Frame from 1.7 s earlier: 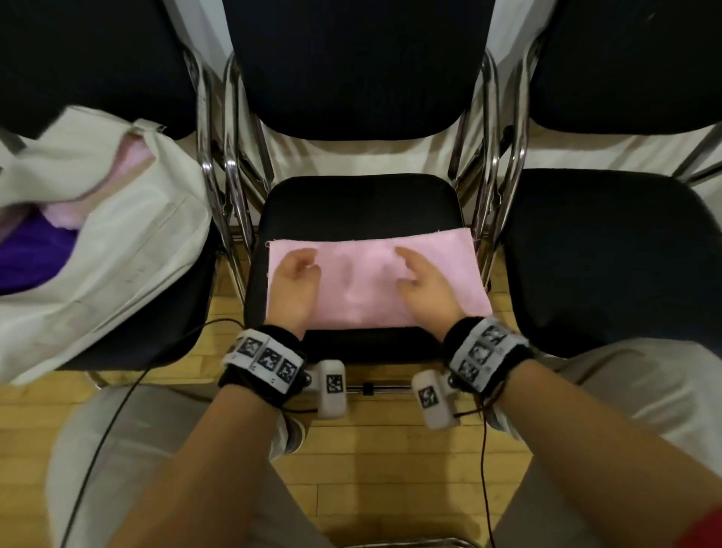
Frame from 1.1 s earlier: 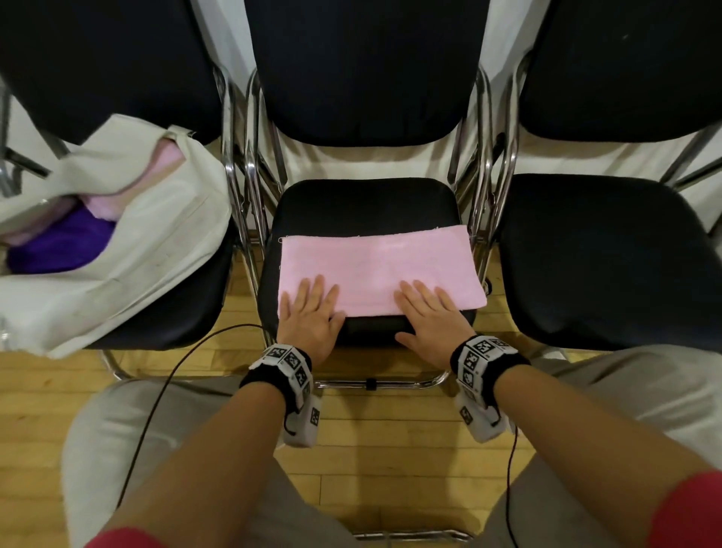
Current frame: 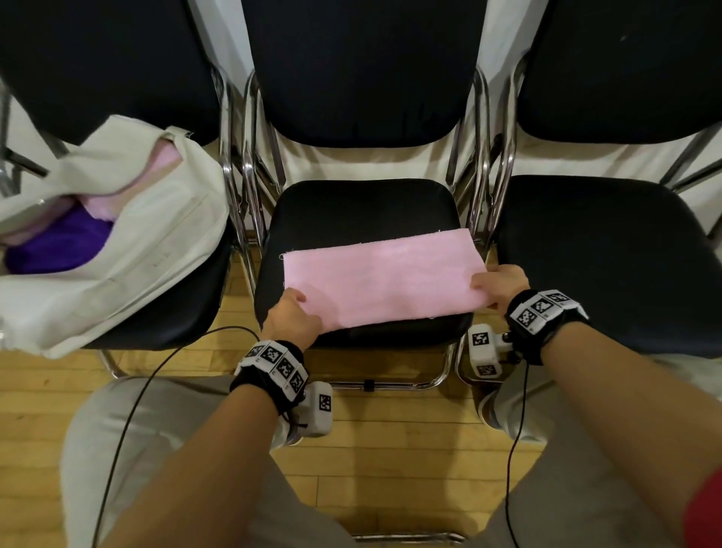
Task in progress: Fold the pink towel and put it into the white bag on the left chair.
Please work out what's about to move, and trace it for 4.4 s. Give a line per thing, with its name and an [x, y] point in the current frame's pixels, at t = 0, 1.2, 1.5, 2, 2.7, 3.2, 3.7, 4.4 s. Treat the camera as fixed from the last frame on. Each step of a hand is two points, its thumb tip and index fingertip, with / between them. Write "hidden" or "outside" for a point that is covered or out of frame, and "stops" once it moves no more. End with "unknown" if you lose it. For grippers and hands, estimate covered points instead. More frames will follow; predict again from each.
pink towel: [384, 279] [321, 279] [325, 279] [329, 284] [332, 285] [332, 285] [332, 285] [329, 279]
left hand: [312, 321]/[302, 298] [281, 288]/[280, 276] [289, 283]/[284, 271] [302, 303]/[303, 270] [323, 298]/[325, 279] [334, 311]/[335, 272] [322, 306]/[328, 284] [343, 331]/[333, 304]
right hand: [472, 283]/[477, 282] [301, 279]/[292, 276] [287, 291]/[290, 274] [364, 287]/[346, 282] [353, 306]/[347, 278] [353, 281]/[361, 251] [372, 285]/[357, 274] [363, 297]/[359, 302]

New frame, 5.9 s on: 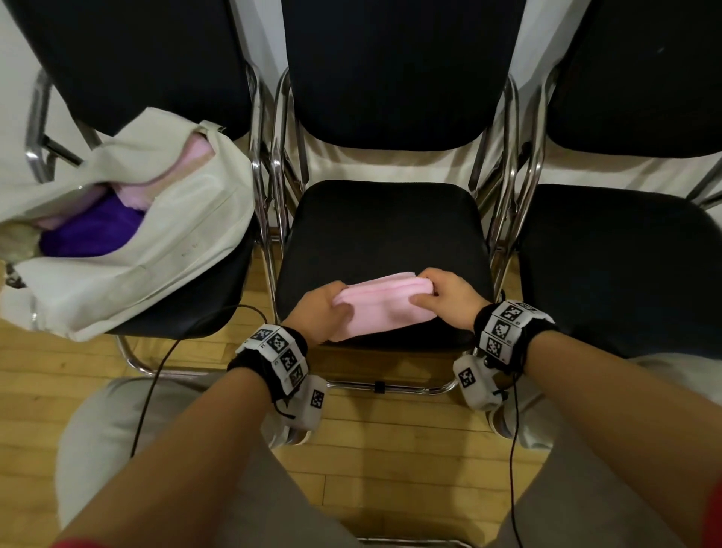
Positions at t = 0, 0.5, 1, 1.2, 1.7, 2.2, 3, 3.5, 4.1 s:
pink towel: [384, 305] [374, 300] [374, 301] [375, 303] [384, 300] [426, 267] [274, 162] [190, 184] [124, 230]
white zippered bag: [130, 229] [130, 229] [130, 229] [130, 229] [130, 229] [130, 229] [130, 229] [130, 229] [163, 217]
left hand: [348, 304]/[353, 301] [338, 286]/[335, 285] [337, 294]/[329, 288] [337, 295]/[328, 290] [337, 306]/[329, 298] [415, 269]/[407, 214] [271, 116]/[286, 131] [181, 158]/[193, 172] outside/[21, 218]
right hand: [411, 297]/[413, 291] [408, 282]/[413, 284] [398, 288]/[416, 288] [398, 291]/[414, 293] [399, 279]/[405, 275] [449, 217]/[463, 208] [285, 51]/[299, 79] [176, 158]/[203, 182] [119, 214]/[136, 225]

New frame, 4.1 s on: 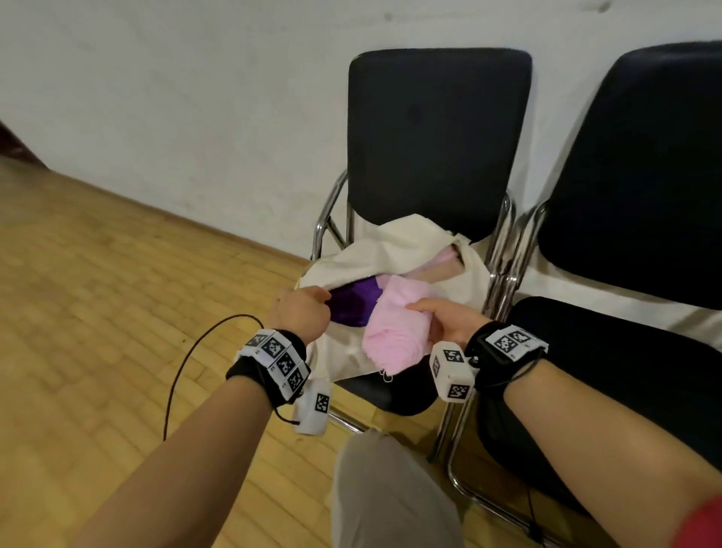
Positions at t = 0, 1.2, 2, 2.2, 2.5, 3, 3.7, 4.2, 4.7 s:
pink towel: [399, 323] [349, 276] [346, 290] [346, 291] [346, 299] [350, 302] [348, 310] stops
left hand: [322, 303]/[338, 295] [322, 309]/[313, 261] [339, 304]/[315, 262] [341, 308]/[316, 262] [323, 319]/[318, 269] [328, 320]/[322, 272] [336, 329]/[336, 283] [332, 332]/[335, 288] [289, 350]/[293, 334]
right hand: [402, 311]/[404, 318] [344, 283]/[344, 288] [340, 311]/[342, 312] [333, 311]/[339, 316] [353, 295]/[365, 309] [369, 301]/[378, 300] [365, 315]/[351, 298] [362, 318]/[351, 318] [358, 353]/[354, 345]

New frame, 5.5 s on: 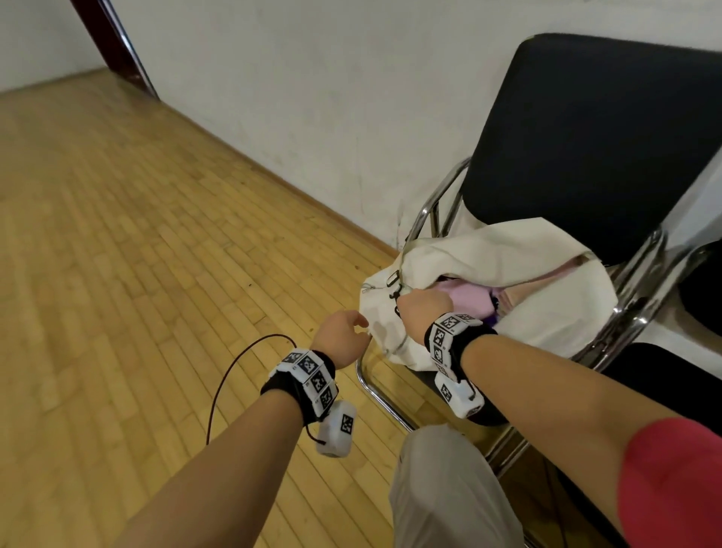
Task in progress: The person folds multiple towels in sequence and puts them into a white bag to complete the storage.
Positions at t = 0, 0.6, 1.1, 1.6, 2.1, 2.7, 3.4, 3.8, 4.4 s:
white zippered bag: [491, 294] [499, 288] [499, 290] [495, 289] [492, 294] [506, 291] [509, 290] [509, 291] [485, 288]
left hand: [362, 332]/[365, 321] [411, 296]/[408, 261] [417, 297]/[422, 290] [404, 286]/[403, 273] [400, 293]/[394, 281] [483, 282]/[478, 267] [496, 275]/[489, 278] [517, 281]/[497, 277] [570, 265]/[561, 263]
right hand: [416, 308]/[410, 310] [414, 275]/[414, 281] [431, 275]/[422, 272] [448, 266]/[440, 266] [507, 267]/[498, 269] [523, 271]/[515, 276] [571, 259]/[562, 263] [612, 252]/[604, 256] [617, 250]/[611, 251]

